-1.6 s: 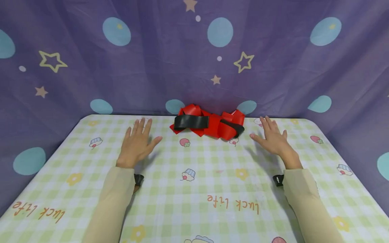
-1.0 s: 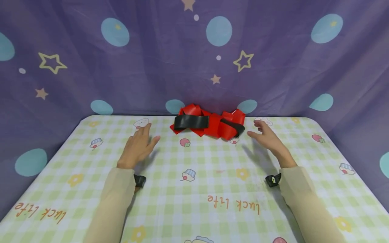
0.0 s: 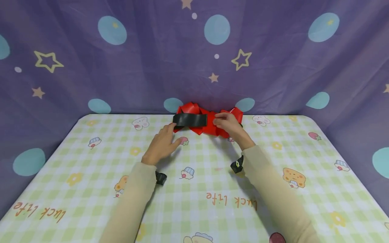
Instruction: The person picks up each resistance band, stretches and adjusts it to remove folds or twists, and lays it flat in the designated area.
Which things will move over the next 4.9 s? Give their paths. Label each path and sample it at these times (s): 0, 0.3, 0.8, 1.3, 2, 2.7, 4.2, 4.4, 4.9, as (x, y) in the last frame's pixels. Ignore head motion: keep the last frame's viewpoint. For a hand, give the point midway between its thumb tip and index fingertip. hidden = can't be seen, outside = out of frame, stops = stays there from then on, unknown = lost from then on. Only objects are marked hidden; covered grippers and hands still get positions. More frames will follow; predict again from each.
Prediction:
black resistance band: (190, 120) (190, 120) (190, 120) (186, 119) (193, 118) (184, 117) (173, 114) (172, 114) (171, 109)
left hand: (175, 131) (181, 129) (189, 123) (195, 125) (188, 119) (181, 105) (169, 75) (166, 69) (158, 68)
right hand: (210, 119) (204, 119) (201, 119) (199, 121) (195, 118) (183, 112) (165, 123) (164, 129) (169, 136)

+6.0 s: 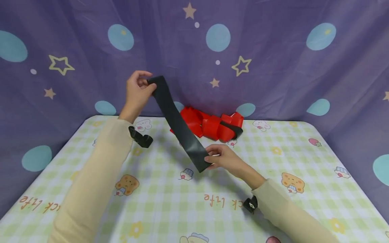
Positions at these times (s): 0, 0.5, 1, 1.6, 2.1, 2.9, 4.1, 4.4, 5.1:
black resistance band: (178, 126) (185, 126) (189, 136) (192, 136) (195, 139) (191, 140) (182, 153) (179, 158) (168, 161)
left hand: (150, 80) (146, 95) (147, 110) (148, 129) (151, 133) (147, 141) (142, 134) (145, 130) (149, 126)
right hand: (199, 157) (218, 147) (225, 141) (231, 139) (230, 138) (231, 136) (213, 164) (205, 174) (182, 194)

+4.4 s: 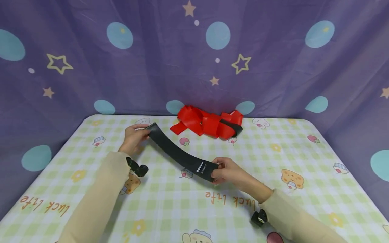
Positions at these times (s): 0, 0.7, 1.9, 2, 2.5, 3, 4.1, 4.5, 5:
black resistance band: (181, 157) (170, 157) (162, 167) (161, 167) (163, 169) (162, 174) stops
red resistance band: (189, 117) (189, 117) (189, 117) (189, 117) (189, 117) (189, 117) (189, 118) (191, 119) (197, 121)
left hand: (145, 128) (149, 125) (159, 131) (159, 131) (161, 131) (165, 128) (172, 122) (177, 116) (188, 117)
right hand: (206, 172) (184, 192) (159, 215) (160, 216) (166, 211) (173, 201) (179, 183) (188, 155) (192, 129)

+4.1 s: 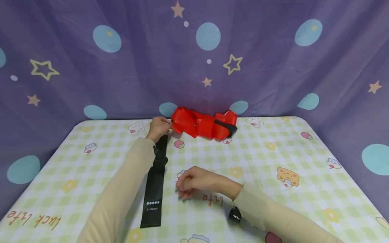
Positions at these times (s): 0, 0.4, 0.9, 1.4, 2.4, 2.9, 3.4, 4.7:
red resistance band: (183, 120) (185, 121) (191, 123) (194, 125) (189, 120) (189, 119) (189, 118) (198, 111)
left hand: (166, 125) (171, 119) (182, 119) (187, 118) (182, 128) (181, 127) (182, 124) (186, 128)
right hand: (175, 187) (183, 159) (187, 131) (192, 123) (189, 113) (191, 109) (190, 105) (201, 87)

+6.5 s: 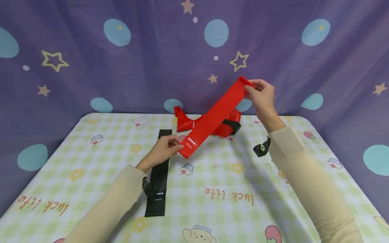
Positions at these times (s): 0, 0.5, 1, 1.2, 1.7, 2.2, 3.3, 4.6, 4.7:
red resistance band: (215, 116) (210, 133) (201, 145) (196, 148) (186, 163) (182, 171) (178, 170) stops
red resistance band: (184, 122) (184, 122) (184, 122) (184, 122) (184, 122) (184, 122) (184, 122) (176, 118) (176, 118)
left hand: (178, 146) (181, 172) (179, 187) (178, 191) (172, 206) (170, 214) (166, 216) (171, 192) (173, 192)
right hand: (241, 85) (227, 96) (213, 104) (208, 108) (192, 122) (183, 130) (181, 131) (198, 119) (199, 120)

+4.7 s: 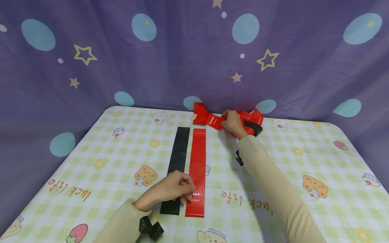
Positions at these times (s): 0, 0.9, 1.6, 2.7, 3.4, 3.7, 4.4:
red resistance band: (202, 117) (203, 118) (205, 122) (208, 125) (213, 132) (214, 136) (216, 143)
left hand: (191, 191) (208, 170) (208, 130) (203, 116) (203, 121) (209, 119) (204, 122)
right hand: (219, 119) (214, 125) (213, 126) (209, 141) (211, 152) (211, 156) (213, 165)

